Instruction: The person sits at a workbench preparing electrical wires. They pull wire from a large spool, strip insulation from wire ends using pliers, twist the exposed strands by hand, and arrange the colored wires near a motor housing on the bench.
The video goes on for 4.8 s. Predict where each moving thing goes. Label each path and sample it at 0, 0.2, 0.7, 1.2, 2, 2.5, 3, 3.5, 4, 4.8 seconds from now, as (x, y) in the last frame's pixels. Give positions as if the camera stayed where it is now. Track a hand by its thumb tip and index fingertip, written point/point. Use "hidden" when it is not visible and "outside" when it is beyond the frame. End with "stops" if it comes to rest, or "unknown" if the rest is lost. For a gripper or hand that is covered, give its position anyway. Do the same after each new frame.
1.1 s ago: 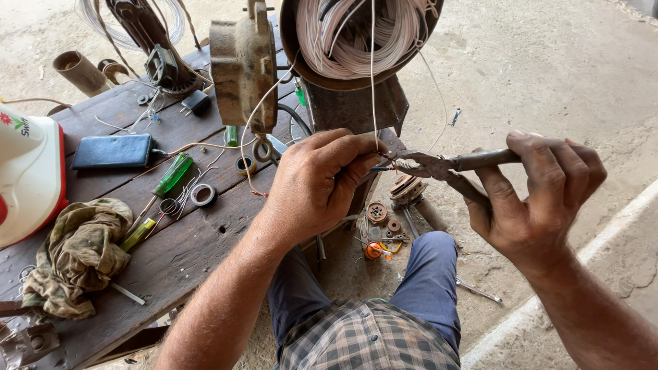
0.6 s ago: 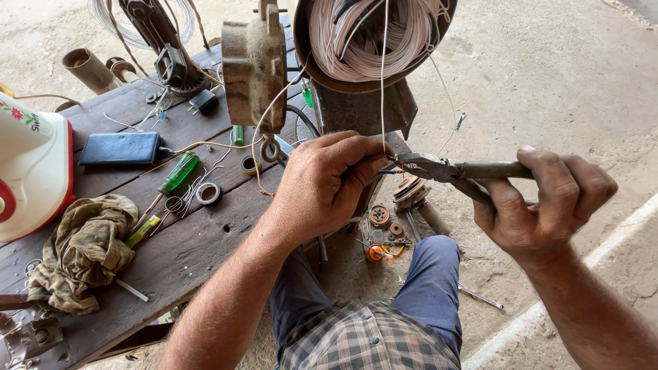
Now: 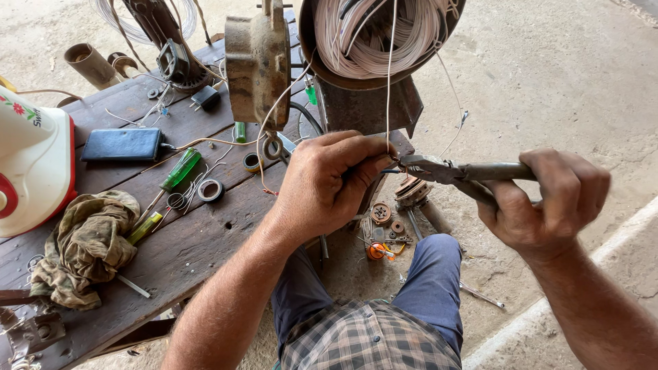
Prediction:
metal pliers: (450, 173) (449, 172) (455, 166) (451, 166) (479, 162) (460, 160) (464, 160) (463, 168) (441, 163) (420, 157)
cable with red, yellow and blue wires: (387, 170) (388, 170) (386, 169) (387, 169) (386, 169) (382, 169) (386, 169) (389, 169) (346, 169) (339, 173)
right hand: (464, 179)/(502, 179) (456, 193)/(500, 188) (454, 206)/(470, 172) (463, 214)/(482, 176) (478, 184)/(506, 149) (498, 157)/(514, 140) (501, 164)/(519, 148) (494, 210)/(532, 185) (431, 189)/(454, 145) (415, 163)/(452, 157)

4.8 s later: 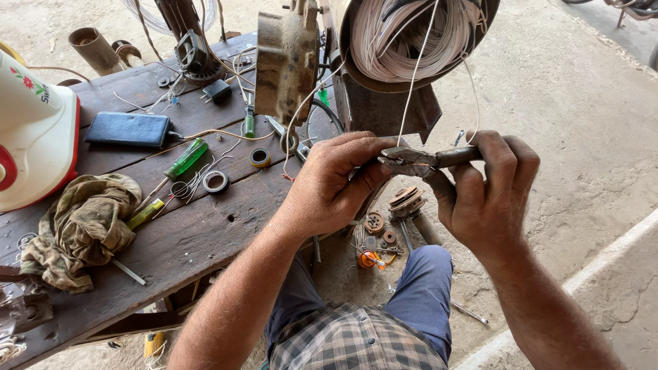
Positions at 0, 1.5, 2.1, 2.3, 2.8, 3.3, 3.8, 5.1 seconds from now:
metal pliers: (430, 163) (461, 185) (425, 207) (451, 201) (469, 173) (469, 199) (406, 196) (361, 158)
thin white motor lead wire: (477, 105) (477, 105) (477, 105) (477, 105) (477, 105) (477, 105) (477, 105) (463, 156)
left hand: (387, 168)/(398, 149) (392, 164)/(402, 149) (390, 163)/(400, 148) (394, 161)/(400, 147) (400, 159)/(401, 148) (402, 164)/(406, 146) (400, 161)/(394, 149) (406, 230)/(409, 189)
right hand: (424, 169)/(461, 166) (452, 213)/(468, 217) (427, 230)/(439, 221) (445, 230)/(452, 212) (477, 211)/(498, 181) (501, 230)/(496, 237) (403, 210)/(414, 205) (457, 187)/(440, 170)

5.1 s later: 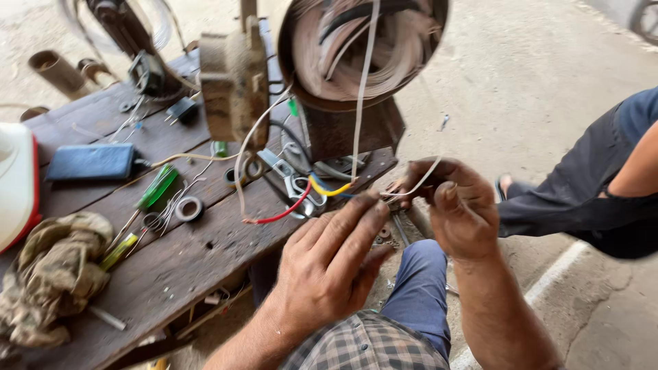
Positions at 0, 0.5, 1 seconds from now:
thin white motor lead wire: (427, 175) (436, 153) (436, 147)
left hand: (382, 248)/(379, 207) (377, 211)/(370, 199) (394, 232)/(377, 193)
right hand: (434, 192)/(416, 175) (397, 186)/(401, 178) (454, 138)/(434, 140)

